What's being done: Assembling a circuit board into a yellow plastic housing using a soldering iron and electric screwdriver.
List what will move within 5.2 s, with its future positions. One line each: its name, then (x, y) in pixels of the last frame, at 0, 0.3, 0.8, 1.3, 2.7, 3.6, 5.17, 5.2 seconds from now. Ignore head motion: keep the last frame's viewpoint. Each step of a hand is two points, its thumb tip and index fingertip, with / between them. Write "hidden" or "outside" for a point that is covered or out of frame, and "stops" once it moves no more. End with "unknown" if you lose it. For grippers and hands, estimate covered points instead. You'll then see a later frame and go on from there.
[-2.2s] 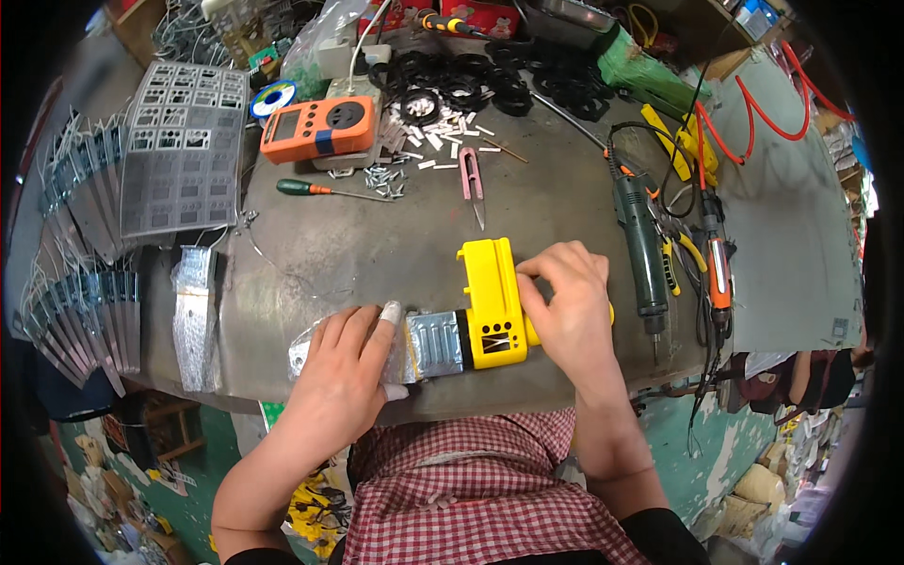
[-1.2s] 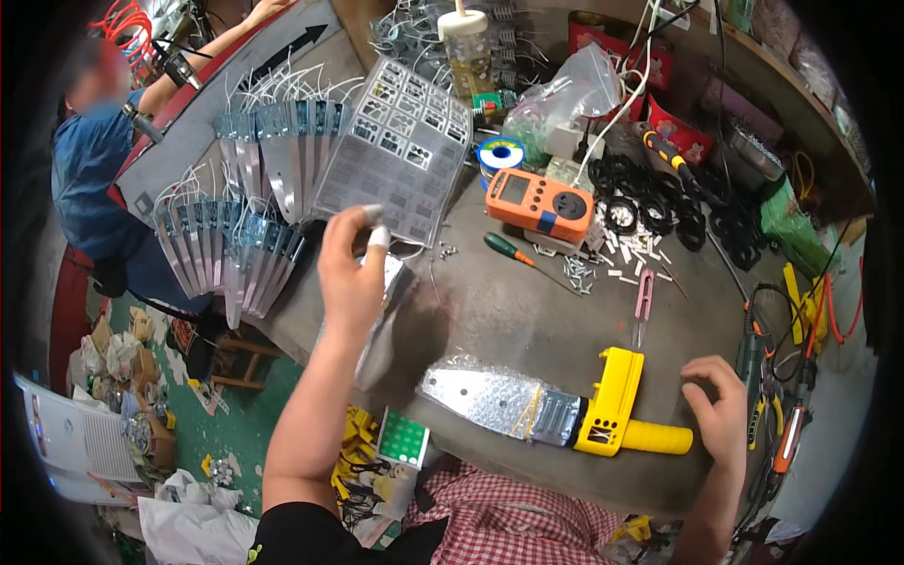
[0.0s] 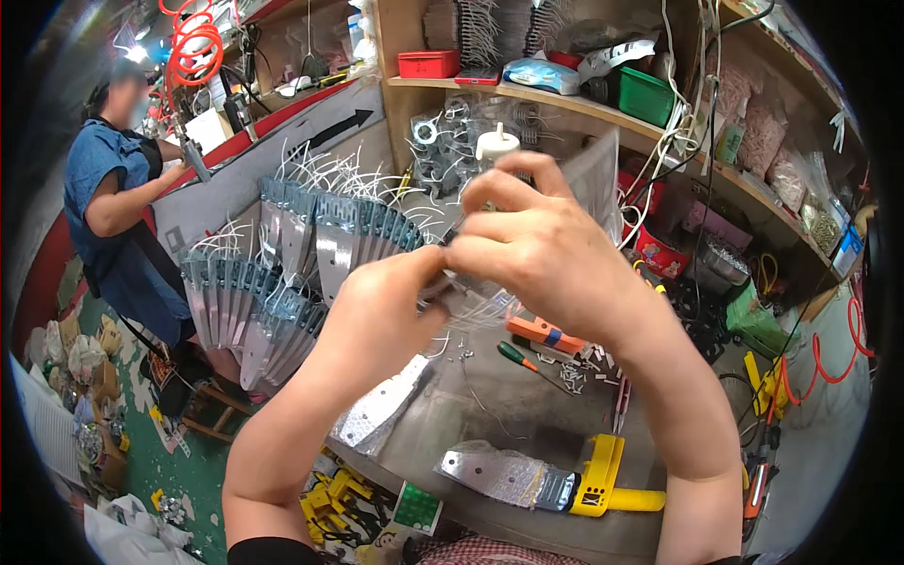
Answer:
grey sticker sheet: (565, 198) (456, 199) (457, 275) (470, 302) (470, 302) (470, 302) (332, 378) (334, 378)
small grey panel sticker: hidden hidden (500, 279) (562, 415) (588, 497) hidden hidden hidden
green circuit board with heat sink: hidden hidden hidden hidden hidden hidden (589, 274) (604, 296)
left hand: (441, 308)/(445, 267) (436, 295)/(442, 274) (467, 292)/(478, 272) (554, 407)/(559, 361) (534, 518)/(571, 492) (514, 466)/(535, 445) (248, 310)/(259, 298) (234, 308)/(244, 296)
right hand: (483, 263)/(450, 245) (485, 290)/(489, 269) (517, 278)/(513, 274) (593, 415)/(586, 407) (601, 491)/(617, 460) (616, 506)/(624, 501) (621, 333)/(605, 287) (637, 368)/(619, 324)

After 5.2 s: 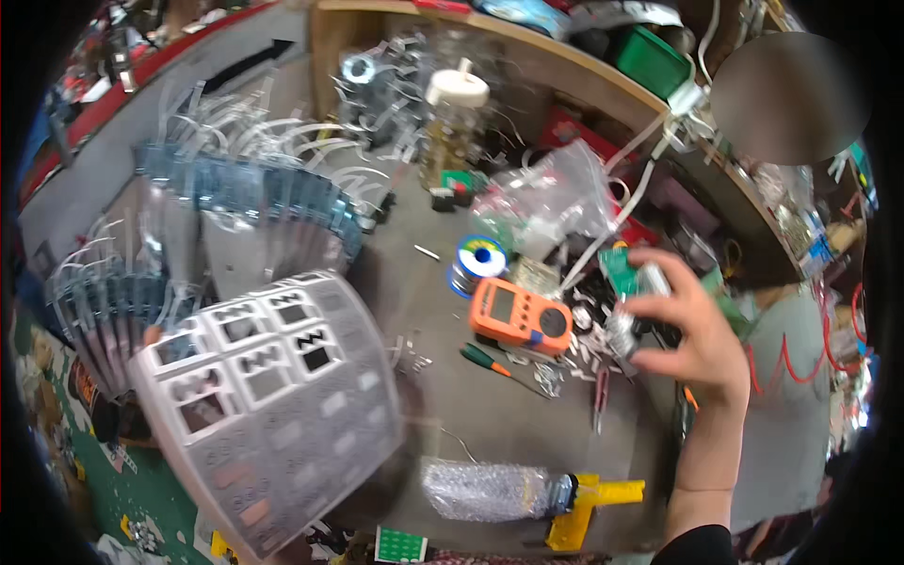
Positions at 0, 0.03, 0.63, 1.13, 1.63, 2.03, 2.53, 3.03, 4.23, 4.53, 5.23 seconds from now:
yellow plastic housing with metal heating plate: (559, 493) (559, 493) (559, 493) (559, 493) (583, 496) (606, 501) (606, 501) (606, 501) (552, 493) (555, 493) (533, 495)
grey sticker sheet: (268, 403) (270, 399) (400, 285) (541, 349) stops
green circuit board with heat sink and wires: hidden hidden hidden (638, 501) (615, 515) (612, 533) (629, 531) (627, 525) hidden hidden hidden
green circuit board with heat sink: (624, 287) (636, 313) (614, 378) (624, 381) stops
left hand: (146, 339)/(160, 309) (130, 334)/(143, 307) (348, 240)/(373, 178) (595, 475)/(637, 460) (576, 486)/(599, 475) (573, 485)/(592, 476) (590, 490)/(600, 476) (549, 460)/(549, 450) (515, 525)/(539, 470) (513, 520)/(547, 459) (509, 521)/(536, 459)
right hand: (637, 348)/(626, 294) (647, 383)/(637, 338) (644, 401)/(643, 384) (642, 507)/(639, 504) (620, 521)/(622, 510) (606, 493)/(612, 477) (620, 487)/(626, 475) (625, 474)/(630, 467) (575, 505)/(580, 499) (573, 508)/(578, 498) (569, 505)/(573, 493)

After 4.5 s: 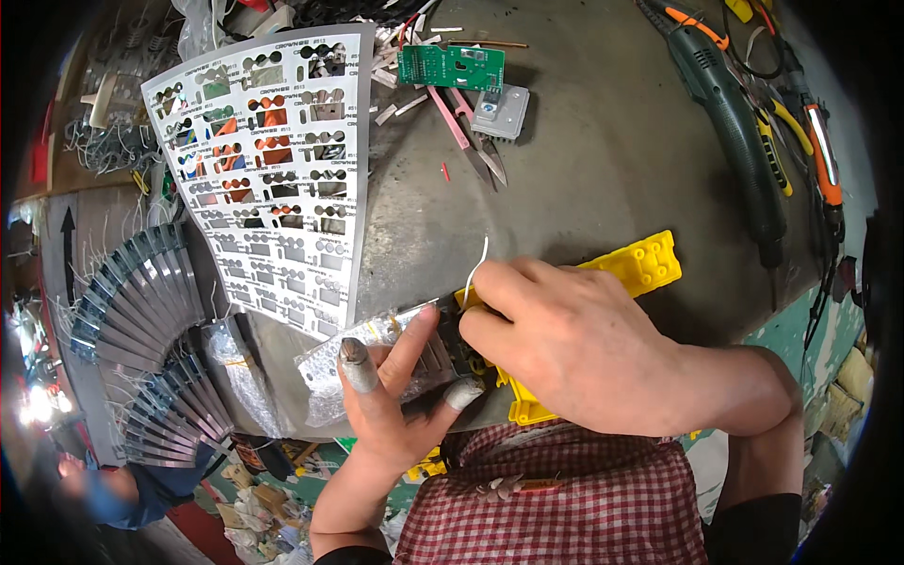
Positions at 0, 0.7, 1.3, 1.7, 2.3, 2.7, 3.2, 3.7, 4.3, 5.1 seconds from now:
grey sticker sheet: (271, 177) (271, 177) (271, 177) (271, 177) (271, 177) (271, 177) (271, 177) (271, 177) (139, 246) (140, 247)
green circuit board with heat sink and wires: hidden hidden (543, 334) (586, 321) (558, 341) (540, 325) (537, 318) (480, 275) (497, 286) (491, 280)
thin solder wire: hidden hidden hidden hidden hidden hidden hidden hidden (263, 325) (302, 312)
left hand: (465, 380)/(363, 316) (460, 384)/(383, 308) (465, 384)/(361, 311) (487, 332)/(505, 256) (469, 318)/(468, 284) (473, 317)/(481, 289) (472, 283)/(461, 263) (462, 325)/(451, 289) (81, 328)/(64, 307) (286, 343)/(286, 323)
right hand: (510, 353)/(504, 336) (497, 351)/(494, 328) (534, 355)/(485, 303) (645, 395)/(607, 365) (588, 437)/(564, 402) (570, 441)/(541, 401) (545, 408)/(521, 366) (532, 360)/(514, 321) (534, 387)/(516, 317) (472, 87)/(448, 27)

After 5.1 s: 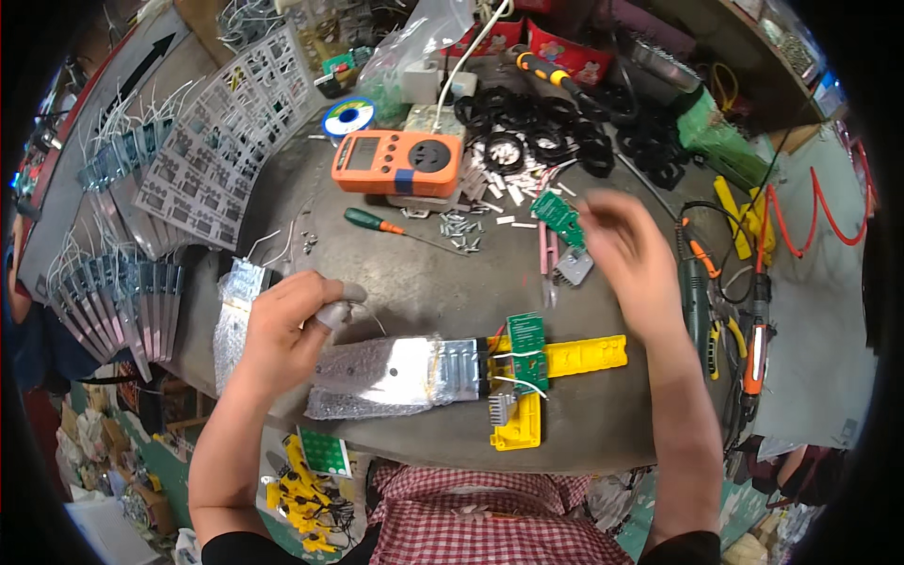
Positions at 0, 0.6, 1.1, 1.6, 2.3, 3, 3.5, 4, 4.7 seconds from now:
black and yellow soldering iron: (551, 72) (705, 221) (644, 335) stops
thin solder wire: (360, 304) (398, 262) (413, 264) (409, 260) (385, 277) (361, 293) stops
left hand: (331, 319)/(348, 304) (484, 363)/(494, 348) (491, 369)/(502, 352) (488, 374)/(500, 355) (398, 278)/(402, 266) (484, 371)/(512, 361) (476, 375)/(515, 367) (484, 372)/(517, 361) (486, 369)/(520, 361)
right hand: (587, 243)/(590, 198) (738, 201)/(715, 200) (679, 302)/(660, 309) (675, 301)/(656, 309) (666, 308)/(652, 315) (666, 307)/(652, 310) (662, 311)/(650, 313) (675, 298)/(655, 312) (675, 297)/(660, 301)

